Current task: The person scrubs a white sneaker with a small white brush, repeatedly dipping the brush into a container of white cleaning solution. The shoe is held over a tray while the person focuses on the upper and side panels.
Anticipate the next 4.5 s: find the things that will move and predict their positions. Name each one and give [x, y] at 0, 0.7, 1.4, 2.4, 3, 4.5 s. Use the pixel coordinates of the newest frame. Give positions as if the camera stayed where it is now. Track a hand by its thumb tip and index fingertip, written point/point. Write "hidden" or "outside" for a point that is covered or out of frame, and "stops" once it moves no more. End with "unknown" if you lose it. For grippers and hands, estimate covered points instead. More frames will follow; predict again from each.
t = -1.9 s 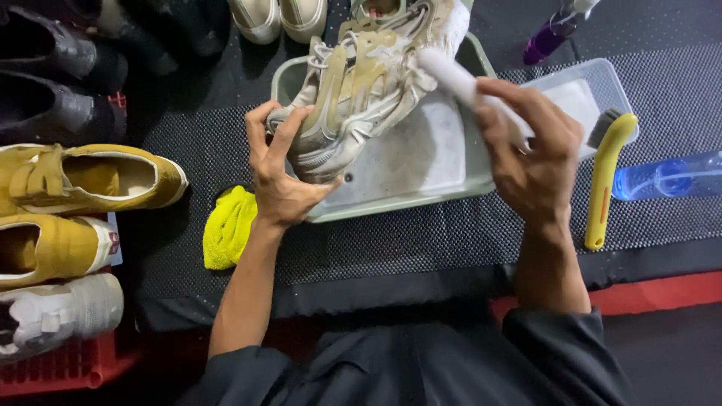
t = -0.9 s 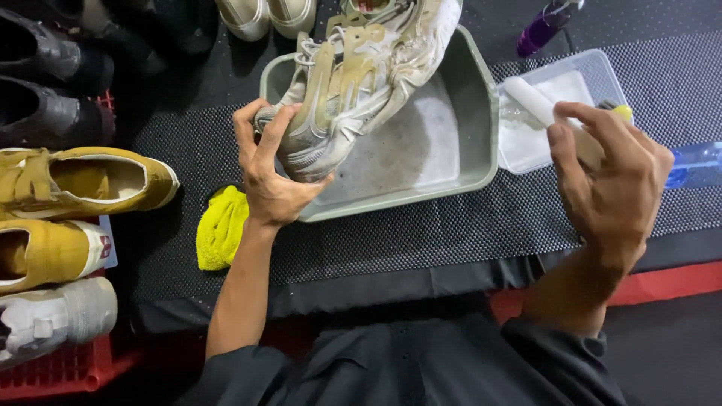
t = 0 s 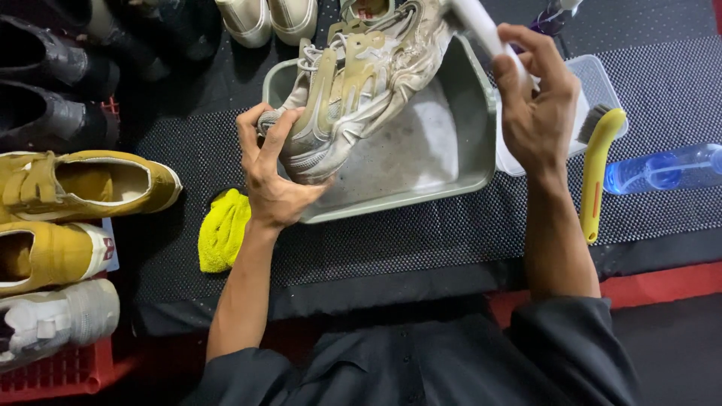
small white brush: [487, 34] [548, 108] [485, 70] [557, 112] [510, 76] [376, 155]
right hand: [499, 57]/[500, 35] [559, 130]/[566, 103] [510, 87]/[508, 64] [568, 124]/[571, 107] [543, 97]/[540, 68] [401, 180]/[383, 155]

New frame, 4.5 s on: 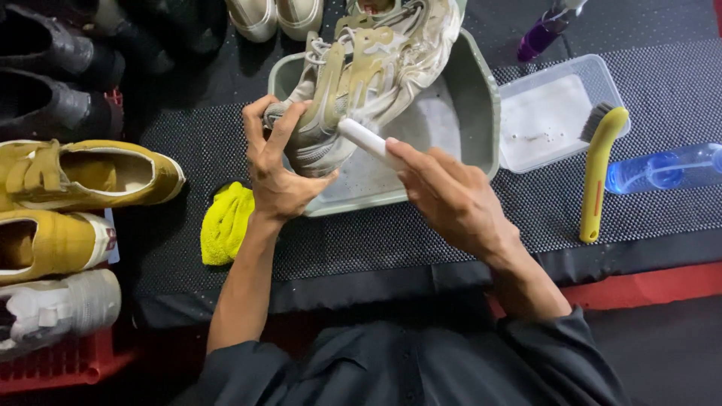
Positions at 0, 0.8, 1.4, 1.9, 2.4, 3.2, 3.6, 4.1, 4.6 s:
white and beige sneaker: [361, 77] [361, 79] [362, 79] [361, 78] [360, 79] [362, 80] [361, 81] [359, 74] [387, 82]
small white brush: [381, 149] [422, 120] [427, 111] [420, 108] [414, 102] [545, 126] [533, 146] [527, 146] [536, 141]
left hand: [332, 162]/[304, 102] [334, 166]/[302, 103] [334, 164]/[304, 102] [332, 164]/[303, 103] [333, 166]/[305, 103] [338, 165]/[306, 106] [337, 166]/[307, 104] [340, 161]/[294, 104] [353, 163]/[322, 90]
right hand: [406, 175]/[388, 149] [443, 145]/[435, 119] [444, 135]/[441, 111] [443, 134]/[434, 115] [433, 125]/[422, 99] [549, 150]/[563, 123] [536, 153]/[541, 145] [524, 149]/[532, 143] [530, 154]/[545, 134]

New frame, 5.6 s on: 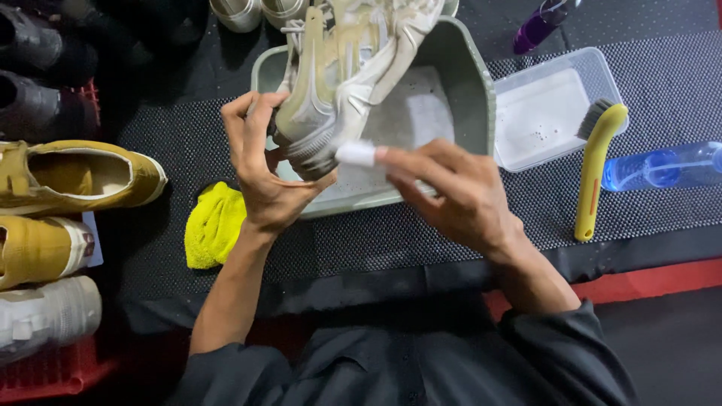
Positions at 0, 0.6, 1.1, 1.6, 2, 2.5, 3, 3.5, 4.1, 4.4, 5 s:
small white brush: [372, 157] [358, 173] [390, 127] [381, 152] [378, 151] [364, 175] [385, 151] [385, 145] [403, 126] [380, 161] [369, 174]
right hand: [393, 176]/[382, 155] [378, 183]/[366, 164] [402, 145]/[397, 120] [383, 165]/[374, 139] [390, 169]/[377, 150] [381, 182]/[367, 167] [400, 169]/[391, 149] [397, 168]/[392, 147] [411, 153]/[402, 134] [393, 177]/[384, 156] [385, 190]/[374, 170]

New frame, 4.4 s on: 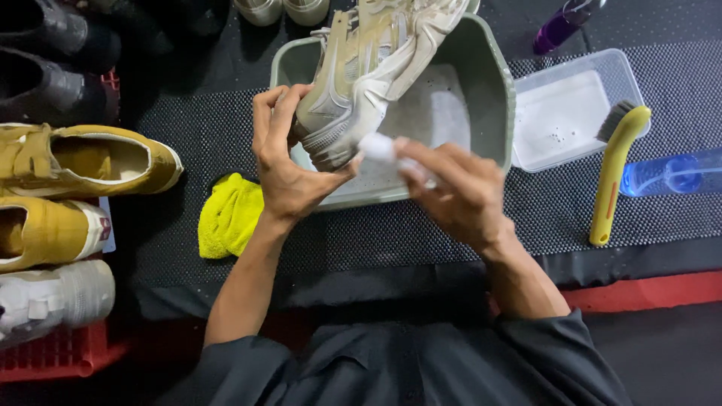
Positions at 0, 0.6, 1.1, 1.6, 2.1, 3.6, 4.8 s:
small white brush: [395, 157] [384, 169] [364, 186] [391, 162] [417, 132] [368, 180] [356, 188]
left hand: [357, 153]/[307, 83] [357, 156]/[305, 86] [365, 160]/[307, 91] [352, 158]/[304, 84] [358, 153]/[305, 86] [361, 157]/[306, 90] [365, 165]/[306, 93]
right hand: [407, 173]/[399, 151] [398, 186]/[389, 165] [383, 195]/[370, 179] [403, 175]/[395, 158] [432, 154]/[424, 131] [387, 186]/[371, 172] [376, 196]/[360, 180]

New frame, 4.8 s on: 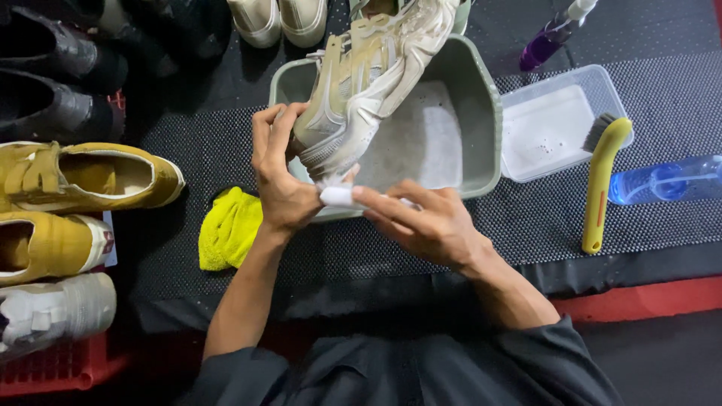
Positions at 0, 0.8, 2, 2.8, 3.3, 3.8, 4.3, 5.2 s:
white and beige sneaker: [363, 82] [364, 82] [365, 83] [365, 83] [362, 85] [364, 86] [383, 88] [381, 88]
small white brush: [353, 198] [397, 158] [408, 144] [419, 137] [400, 150] [360, 192] [389, 161] [370, 181]
left hand: [361, 177]/[305, 110] [355, 166]/[304, 102] [353, 166]/[304, 102] [355, 167]/[304, 102] [353, 168]/[302, 102] [360, 169]/[302, 105] [352, 171]/[324, 112] [339, 167]/[324, 113]
right hand: [373, 207]/[356, 191] [408, 180]/[402, 159] [421, 166]/[413, 143] [427, 153]/[419, 129] [414, 170]/[405, 148] [382, 202]/[368, 189] [410, 177]/[401, 162] [393, 194]/[376, 184]

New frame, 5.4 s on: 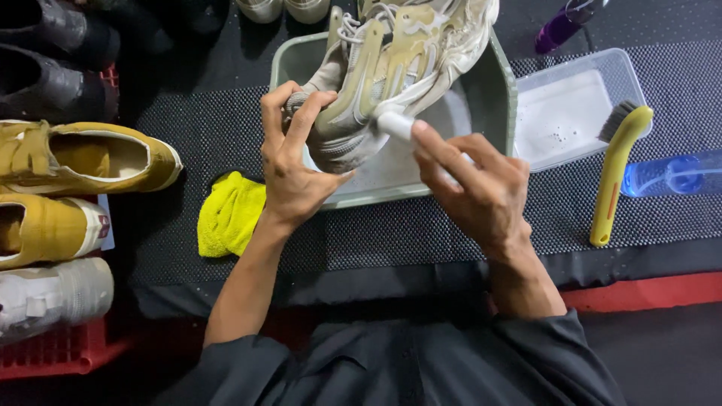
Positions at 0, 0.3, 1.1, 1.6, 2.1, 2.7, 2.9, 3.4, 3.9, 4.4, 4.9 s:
small white brush: [411, 132] [399, 151] [381, 169] [408, 136] [379, 168] [390, 160] [405, 148] [374, 173] [381, 162] [395, 147] [440, 115]
left hand: [351, 158]/[329, 93] [358, 155]/[329, 97] [352, 158]/[328, 96] [353, 152]/[335, 99] [342, 148]/[337, 98] [352, 151]/[339, 99] [351, 154]/[339, 97] [346, 153]/[338, 97] [349, 154]/[337, 99] [355, 149]/[339, 96] [378, 149]/[346, 95]
right hand: [430, 154]/[416, 135] [416, 164]/[407, 150] [403, 175]/[390, 168] [421, 154]/[410, 133] [401, 177]/[382, 163] [410, 172]/[404, 162] [413, 162]/[411, 151] [396, 178]/[379, 166] [408, 172]/[392, 163] [421, 164]/[402, 150] [450, 128]/[452, 113]

